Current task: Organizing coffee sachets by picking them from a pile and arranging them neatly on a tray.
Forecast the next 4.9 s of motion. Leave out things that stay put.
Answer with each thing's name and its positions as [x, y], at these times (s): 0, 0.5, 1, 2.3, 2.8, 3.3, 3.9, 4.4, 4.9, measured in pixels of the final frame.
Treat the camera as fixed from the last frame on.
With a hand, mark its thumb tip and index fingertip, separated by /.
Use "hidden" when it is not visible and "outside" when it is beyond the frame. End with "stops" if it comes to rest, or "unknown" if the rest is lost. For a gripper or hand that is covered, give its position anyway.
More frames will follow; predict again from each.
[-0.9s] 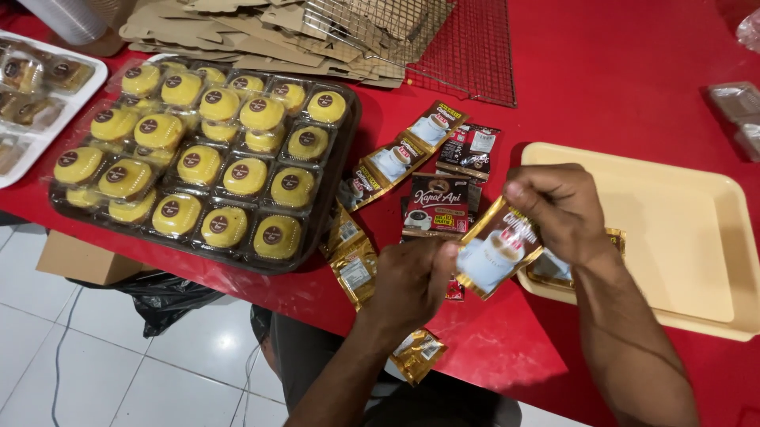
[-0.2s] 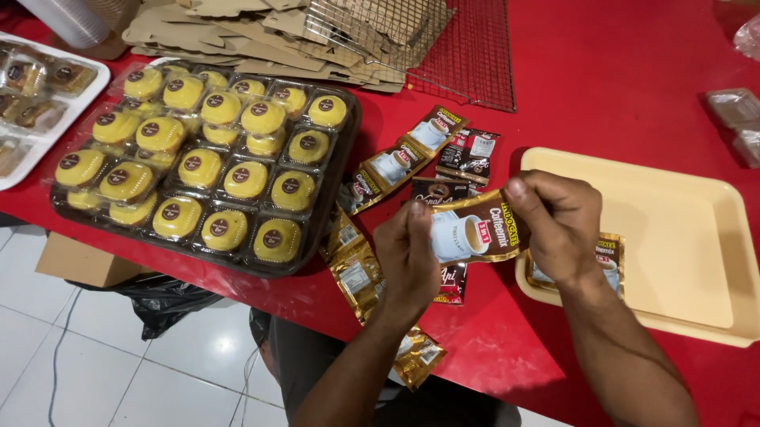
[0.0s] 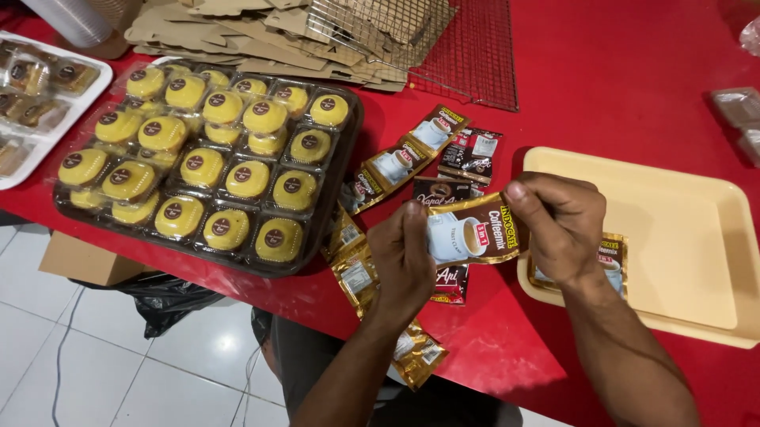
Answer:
gold Indocafe Coffeemix sachet: [471, 232] [463, 226] [454, 221] [438, 220] [436, 226] [443, 224] [440, 227] [443, 193] [460, 209]
left hand: [414, 208]/[433, 246] [401, 208]/[424, 244] [395, 205]/[425, 235] [426, 194]/[427, 196] [409, 190]/[410, 196] [444, 206]/[440, 206] [450, 203]/[445, 201] [426, 183]/[430, 171] [438, 201]/[448, 223]
right hand: [515, 182]/[516, 225] [509, 182]/[508, 219] [493, 189]/[510, 233] [456, 207]/[454, 211] [465, 203]/[479, 228] [451, 231]/[449, 230] [452, 225]/[458, 237] [447, 212]/[442, 210] [479, 177]/[479, 215]

